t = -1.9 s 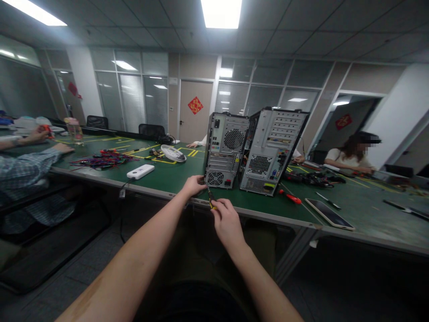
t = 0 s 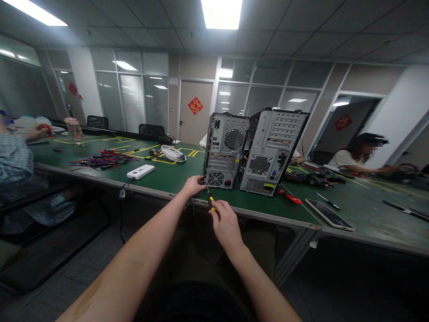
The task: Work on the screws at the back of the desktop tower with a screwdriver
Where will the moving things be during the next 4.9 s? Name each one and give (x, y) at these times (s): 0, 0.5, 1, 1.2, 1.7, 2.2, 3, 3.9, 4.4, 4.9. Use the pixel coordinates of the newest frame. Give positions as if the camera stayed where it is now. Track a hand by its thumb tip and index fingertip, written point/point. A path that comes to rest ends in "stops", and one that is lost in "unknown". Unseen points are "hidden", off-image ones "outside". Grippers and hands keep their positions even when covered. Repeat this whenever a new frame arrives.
black and yellow screwdriver: (212, 202) (211, 203) (211, 204) (210, 199) (210, 195) (210, 195) (209, 195) (213, 197) (209, 198) (208, 194)
right hand: (213, 210)/(208, 202) (210, 211)/(206, 204) (210, 208)/(208, 200) (208, 203)/(208, 196) (209, 203)/(208, 196) (209, 202)/(209, 196) (208, 201)/(208, 197) (211, 197)/(210, 197) (209, 200)/(210, 199) (207, 197)/(209, 194)

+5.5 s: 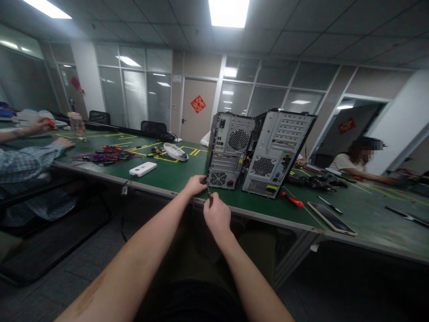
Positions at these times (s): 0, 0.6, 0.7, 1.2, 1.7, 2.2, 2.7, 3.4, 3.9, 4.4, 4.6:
black and yellow screwdriver: (210, 199) (212, 200) (212, 200) (211, 198) (209, 194) (212, 196) (220, 202) (233, 225) (237, 221) (246, 219) (246, 220)
left hand: (206, 187)/(209, 178) (208, 186)/(210, 179) (208, 186)/(210, 178) (208, 187)/(209, 179) (208, 187)/(210, 181) (208, 187)/(210, 182) (200, 178)/(203, 172) (192, 182)/(190, 180) (208, 185)/(208, 185) (238, 191)/(236, 191) (236, 189)/(235, 189)
right hand: (209, 200)/(210, 199) (211, 201)/(212, 200) (211, 201)/(212, 199) (210, 200)/(211, 198) (209, 196)/(211, 193) (211, 197)/(211, 195) (217, 203)/(217, 202) (232, 230)/(233, 225) (237, 228)/(237, 222) (245, 226)/(246, 220) (244, 226)/(245, 219)

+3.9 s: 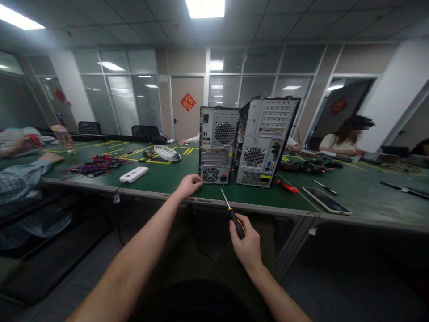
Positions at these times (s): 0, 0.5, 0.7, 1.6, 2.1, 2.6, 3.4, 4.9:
black and yellow screwdriver: (233, 215) (241, 212) (241, 213) (241, 211) (242, 211) (238, 209) (234, 201) (233, 198)
left hand: (202, 183)/(202, 183) (232, 185)/(230, 185) (230, 183)/(229, 183) (230, 186)/(231, 186) (230, 186)/(231, 187) (228, 187)/(226, 184) (226, 188)/(222, 182) (227, 188)/(222, 182)
right hand: (232, 223)/(233, 216) (241, 219)/(242, 213) (240, 219)/(240, 212) (242, 220)/(239, 210) (243, 219)/(240, 210) (239, 216)/(237, 207) (235, 206)/(234, 200) (234, 204)/(232, 198)

